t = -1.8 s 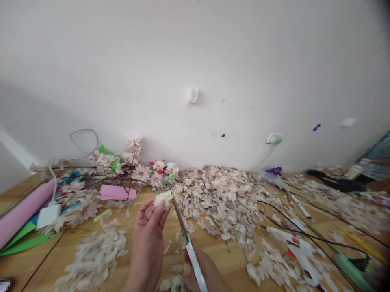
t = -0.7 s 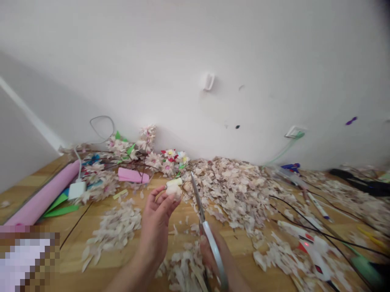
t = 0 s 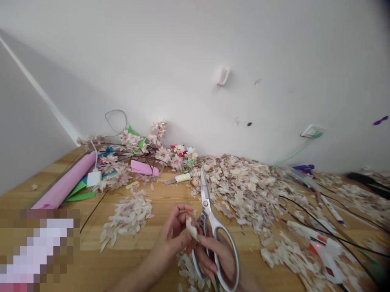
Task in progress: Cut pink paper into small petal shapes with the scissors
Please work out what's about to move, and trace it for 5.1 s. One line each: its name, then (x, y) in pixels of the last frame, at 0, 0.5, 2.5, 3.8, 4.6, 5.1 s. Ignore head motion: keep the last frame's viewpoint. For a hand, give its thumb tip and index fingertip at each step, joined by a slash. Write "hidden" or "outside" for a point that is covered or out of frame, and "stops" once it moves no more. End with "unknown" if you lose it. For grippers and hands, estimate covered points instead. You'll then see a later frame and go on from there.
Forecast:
white-handled scissors: (211, 219) (216, 215) hidden (203, 225) stops
pale pink papery petal piece: (191, 227) (194, 229) (180, 180) (181, 181) (179, 181) (183, 185)
left hand: (197, 229)/(193, 212) (194, 233)/(191, 210) (177, 185)/(169, 181) (179, 184)/(167, 181) (177, 183)/(166, 180) (185, 184)/(170, 179)
right hand: (199, 233)/(193, 246) (196, 232)/(202, 231) unknown

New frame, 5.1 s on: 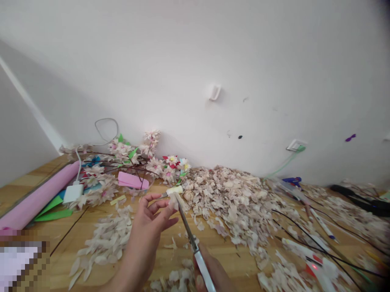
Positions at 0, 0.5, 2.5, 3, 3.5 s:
white-handled scissors: (196, 249) (197, 249) (196, 246) (200, 243) (203, 240)
pale pink papery petal piece: (174, 202) (174, 202) (178, 208) (178, 216) (173, 203)
left hand: (176, 201)/(160, 195) (177, 202)/(161, 197) (178, 208)/(168, 201) (181, 211)/(171, 206) (173, 202)/(166, 198)
right hand: (197, 276)/(189, 247) (192, 273)/(192, 266) (197, 271)/(192, 263) unknown

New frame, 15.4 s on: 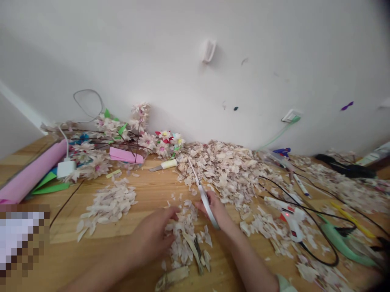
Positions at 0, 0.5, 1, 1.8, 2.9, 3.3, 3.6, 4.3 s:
white-handled scissors: (203, 195) (192, 201) (200, 197) (191, 204) (199, 198) (197, 198) (198, 200) (201, 193)
left hand: (170, 234)/(181, 213) (166, 226)/(176, 213) (178, 250)/(195, 231) (181, 224)/(171, 201) (164, 202)/(158, 189) (156, 222)/(168, 209) (158, 217)/(167, 206) (160, 222)/(173, 205)
right hand: (193, 202)/(203, 201) (190, 217)/(193, 207) (194, 215)/(200, 205) (180, 223)/(188, 206) (193, 214)/(199, 205) (196, 215)/(200, 207) (197, 219)/(200, 208) (198, 202)/(201, 199)

